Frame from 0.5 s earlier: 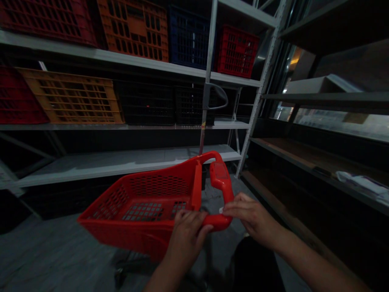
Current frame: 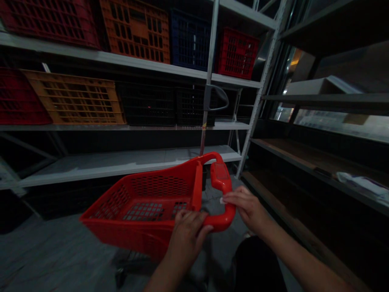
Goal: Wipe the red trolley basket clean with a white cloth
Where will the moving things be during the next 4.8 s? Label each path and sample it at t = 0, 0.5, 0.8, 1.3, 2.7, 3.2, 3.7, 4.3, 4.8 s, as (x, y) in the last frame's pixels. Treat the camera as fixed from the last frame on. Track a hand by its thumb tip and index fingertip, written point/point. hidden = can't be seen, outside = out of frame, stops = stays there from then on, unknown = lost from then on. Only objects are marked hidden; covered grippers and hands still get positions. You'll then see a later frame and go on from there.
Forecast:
red shopping trolley: (162, 203) (165, 206) (166, 208) (169, 208) (173, 203) (176, 202) (175, 203) (175, 201) (172, 200)
white cloth: (222, 200) (227, 192) (220, 206) (218, 193) (198, 203) (211, 201) (222, 192) (216, 189) (219, 189)
left hand: (208, 226)/(209, 216) (207, 248)/(202, 230) (204, 268)/(189, 241) (197, 252)/(191, 224) (188, 255)/(199, 232) (184, 254)/(191, 229) (178, 250)/(176, 232) (154, 243)/(159, 235) (135, 244)/(140, 233)
right hand: (232, 203)/(220, 201) (233, 196)/(222, 192) (227, 210)/(214, 205) (224, 196)/(214, 194) (203, 209)/(195, 210) (217, 209)/(205, 203) (226, 201)/(215, 190) (220, 192)/(211, 191) (223, 193)/(215, 190)

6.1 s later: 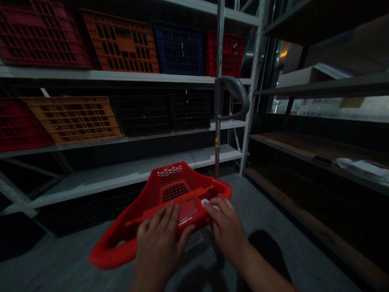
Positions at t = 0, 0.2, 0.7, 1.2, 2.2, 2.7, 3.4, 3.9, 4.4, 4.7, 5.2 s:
red shopping trolley: (172, 200) (173, 201) (171, 203) (169, 203) (169, 202) (167, 206) (172, 210) (173, 210) (174, 213) (172, 215) (178, 216)
white cloth: (208, 204) (223, 193) (209, 211) (211, 200) (194, 221) (185, 233) (197, 215) (182, 228) (179, 230) (193, 217) (193, 225)
left hand: (189, 226)/(179, 207) (184, 232)/(174, 210) (181, 237)/(182, 219) (199, 235)/(197, 224) (179, 251)/(179, 236) (168, 262)/(168, 243) (148, 265)/(147, 250) (171, 254)/(168, 245) (156, 257)/(148, 257) (147, 261)/(140, 261) (134, 265)/(128, 264)
right hand: (216, 213)/(204, 202) (228, 198)/(217, 192) (219, 216)/(206, 212) (217, 205)/(207, 204) (208, 226)/(194, 226) (200, 242)/(184, 240) (205, 221)/(196, 213) (190, 231)/(177, 226) (189, 233)/(176, 229) (199, 220)/(189, 217) (197, 221)/(190, 217)

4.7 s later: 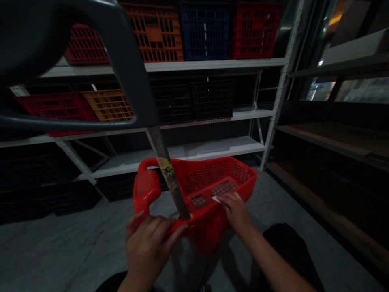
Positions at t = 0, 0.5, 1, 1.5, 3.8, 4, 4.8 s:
red shopping trolley: (199, 193) (204, 195) (209, 201) (206, 204) hidden (201, 198) (205, 201)
white cloth: (216, 199) (217, 205) (175, 193) (175, 188) (175, 162) (171, 178) (170, 186)
left hand: (181, 225)/(176, 224) (172, 226)/(166, 225) (166, 222)/(160, 216) (168, 217)/(160, 222) unknown
right hand: (222, 202)/(213, 198) (221, 203)/(214, 198) (184, 194)/(175, 193) (181, 193)/(174, 193) (178, 163)/(178, 165) (177, 178)/(175, 180) (176, 187)/(174, 190)

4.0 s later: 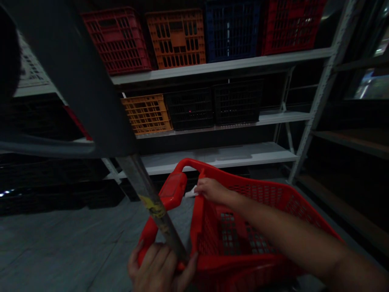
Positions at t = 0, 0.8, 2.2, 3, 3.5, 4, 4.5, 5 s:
red shopping trolley: (231, 229) (236, 235) (244, 232) (247, 234) (242, 240) (236, 232) stops
white cloth: (191, 192) (191, 203) (209, 248) outside outside outside outside outside
left hand: (190, 254)/(182, 258) (194, 250)/(183, 258) (191, 247)/(182, 250) outside outside outside outside outside
right hand: (198, 192)/(196, 194) (198, 206)/(195, 209) (219, 262)/(204, 258) outside outside (231, 274)/(234, 275) outside outside

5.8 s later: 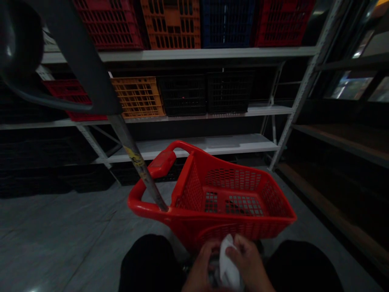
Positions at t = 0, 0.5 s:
white cloth: (229, 264) (207, 252)
left hand: outside/(224, 247) (198, 251)/(207, 251)
right hand: (226, 246)/(238, 254) (238, 245)/(234, 239)

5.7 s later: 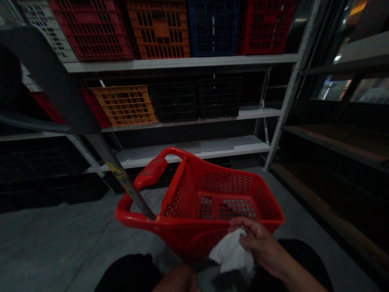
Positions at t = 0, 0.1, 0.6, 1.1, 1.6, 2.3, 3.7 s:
white cloth: (233, 253) (231, 259) (221, 265) (206, 233) (178, 222) (197, 218) (213, 215)
right hand: (241, 242)/(233, 224) (232, 244)/(225, 229) (221, 243)/(218, 241) (204, 232)/(194, 226) (185, 229)/(170, 220) (204, 226)/(190, 216) (221, 221)/(211, 212)

